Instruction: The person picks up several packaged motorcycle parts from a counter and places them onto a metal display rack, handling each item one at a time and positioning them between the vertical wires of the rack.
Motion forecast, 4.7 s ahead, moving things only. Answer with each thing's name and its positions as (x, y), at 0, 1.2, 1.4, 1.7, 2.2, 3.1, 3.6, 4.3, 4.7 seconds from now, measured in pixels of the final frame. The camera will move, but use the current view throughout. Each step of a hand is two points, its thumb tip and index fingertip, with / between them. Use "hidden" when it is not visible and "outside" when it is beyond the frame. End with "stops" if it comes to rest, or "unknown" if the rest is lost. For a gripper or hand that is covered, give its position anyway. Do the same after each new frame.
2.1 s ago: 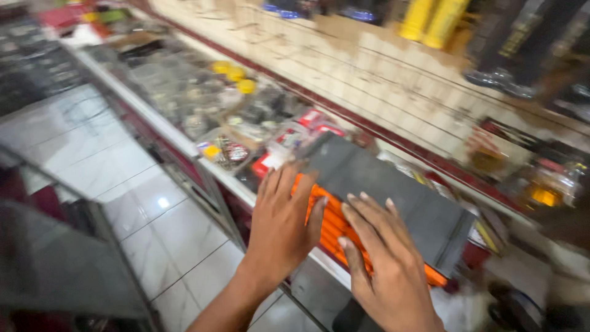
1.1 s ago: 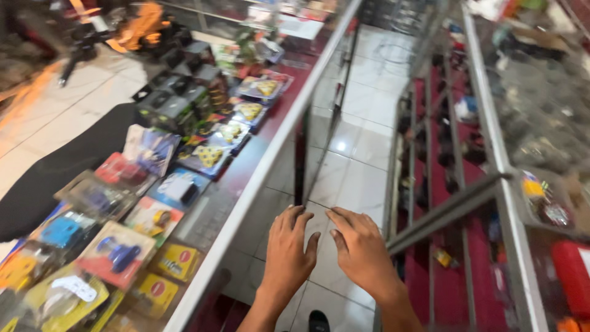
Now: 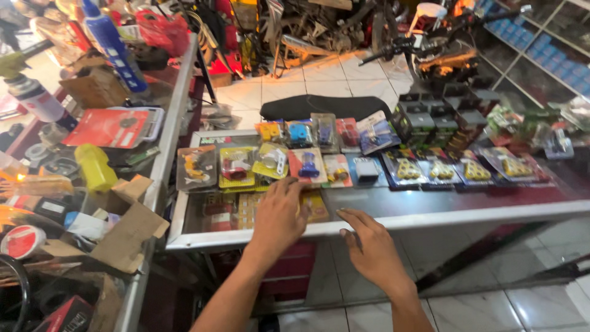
gold parts pack with blue and yellow header: (270, 131) (275, 125) (273, 120) (268, 110) (285, 103) outside outside hidden hidden
left hand: (306, 204)/(301, 183) (279, 124)/(255, 109) (282, 118)/(250, 99) (268, 107)/(255, 92) (276, 90)/(275, 94) outside outside unknown
right hand: (345, 233)/(340, 212) (282, 137)/(282, 125) (283, 122)/(285, 112) (275, 112)/(277, 110) (287, 108)/(288, 106) outside outside unknown

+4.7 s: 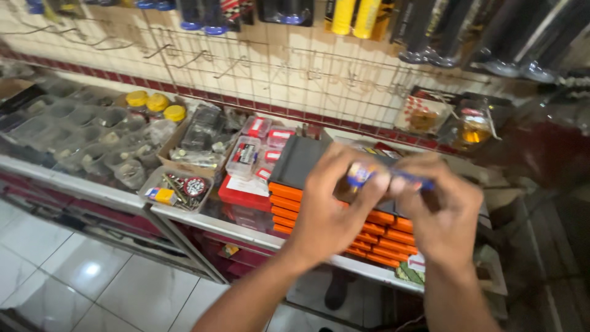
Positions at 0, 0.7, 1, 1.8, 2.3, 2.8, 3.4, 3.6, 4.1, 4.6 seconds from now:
gold parts pack with blue and yellow header: (387, 183) (439, 103) (437, 95) (427, 89) (427, 90) (427, 91) (425, 90) (425, 92) (422, 93) (424, 86)
left hand: (386, 179)/(376, 178) (431, 91)/(426, 87) (431, 84)/(426, 80) (425, 74)/(422, 70) (430, 73)/(426, 69) (429, 76)/(427, 71) (424, 79)/(426, 76) (421, 81)/(423, 79) (419, 81)/(421, 77) (424, 64)/(429, 53)
right hand: (394, 185)/(396, 175) (449, 94)/(450, 89) (445, 90)/(445, 85) (440, 81)/(438, 82) (441, 79)/(437, 78) (444, 80)/(437, 82) (438, 80)/(433, 82) (435, 83)/(433, 83) (429, 94)/(428, 91) (435, 79)/(431, 79)

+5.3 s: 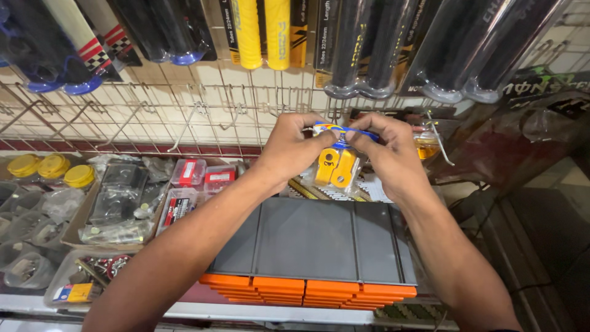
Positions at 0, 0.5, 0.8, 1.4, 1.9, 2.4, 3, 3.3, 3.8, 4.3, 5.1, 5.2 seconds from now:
gold parts pack with blue and yellow header: (338, 158) (341, 146) (344, 132) (343, 113) (343, 112) (337, 115) (219, 139) stops
left hand: (335, 137)/(338, 136) (340, 131)/(337, 128) (335, 120)/(330, 119) (323, 111)/(318, 101) (329, 103)/(309, 91) (326, 112)/(307, 102) (298, 192)/(269, 159) (185, 312)/(143, 286) outside unknown
right hand: (348, 137)/(347, 135) (350, 135)/(351, 133) (358, 147)/(364, 111) (349, 151)/(345, 114) (349, 143)/(340, 103) (347, 149)/(339, 107) (333, 207)/(319, 166) (256, 308)/(224, 264) outside unknown

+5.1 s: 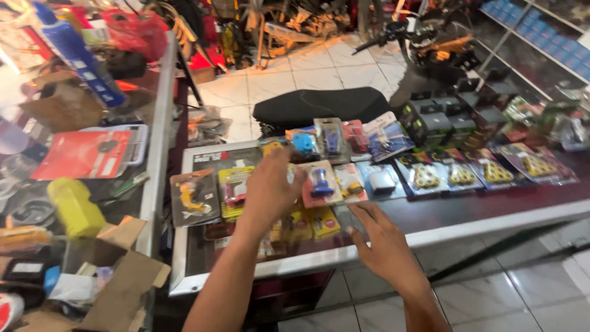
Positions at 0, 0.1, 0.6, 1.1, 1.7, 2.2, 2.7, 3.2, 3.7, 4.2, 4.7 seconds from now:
gold parts pack with dark blue header: (273, 147) (273, 147) (279, 143) (276, 143) (296, 138) (382, 219) outside outside hidden hidden hidden
left hand: (303, 171)/(292, 157) (282, 152)/(269, 139) (278, 149)/(270, 137) (271, 134)/(268, 136) (291, 124)/(290, 116) (390, 205)/(388, 204) outside outside unknown
right hand: (352, 229)/(350, 204) (334, 217)/(333, 192) (317, 207)/(311, 182) (314, 205)/(309, 180) (331, 170)/(348, 137) (400, 217)/(400, 214) outside outside unknown

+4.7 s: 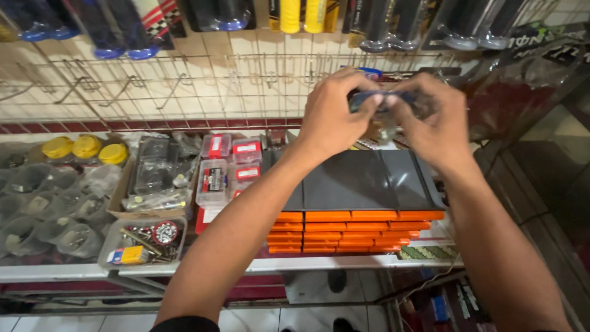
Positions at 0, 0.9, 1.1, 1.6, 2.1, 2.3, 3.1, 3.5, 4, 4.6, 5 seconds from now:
gold parts pack with dark blue header: (382, 113) (371, 114) (368, 116) (367, 106) (366, 111) (365, 110) (343, 112) (343, 112) hidden hidden hidden
left hand: (379, 98)/(373, 95) (368, 98)/(366, 91) (361, 103)/(359, 96) (345, 107)/(352, 80) (344, 110)/(350, 87) (344, 108)/(349, 86) (314, 158)/(307, 136) (276, 228)/(261, 206) outside outside unknown
right hand: (391, 102)/(394, 94) (379, 99)/(380, 98) (376, 103)/(376, 100) (377, 100)/(376, 91) (377, 100)/(378, 89) (376, 102)/(378, 86) (364, 168)/(363, 140) (311, 248)/(297, 217) outside outside unknown

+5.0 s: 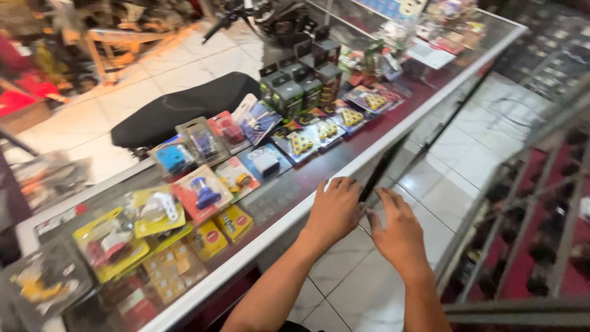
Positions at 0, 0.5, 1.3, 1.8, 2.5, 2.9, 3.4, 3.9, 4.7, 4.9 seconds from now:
blister pack of light blue parts: (172, 158) (172, 158) (144, 149) (137, 147) (146, 152) (139, 146) (144, 156) (149, 154) (127, 119) (135, 126)
left hand: (359, 208)/(357, 190) (281, 205)/(273, 189) (151, 145)/(133, 146) (140, 145)/(139, 160) (156, 145)/(147, 158) (145, 143)/(147, 153) (150, 151)/(147, 160) (155, 153)/(144, 158) (132, 123)/(114, 122) (140, 132)/(115, 125)
right hand: (370, 212)/(378, 188) (289, 216)/(284, 193) (181, 176)/(174, 159) (160, 143)/(147, 132) (140, 138)/(146, 129) (139, 134)/(141, 124) (144, 144)/(147, 137) (147, 153)/(154, 144) (140, 122)/(141, 104) (152, 120)/(146, 112)

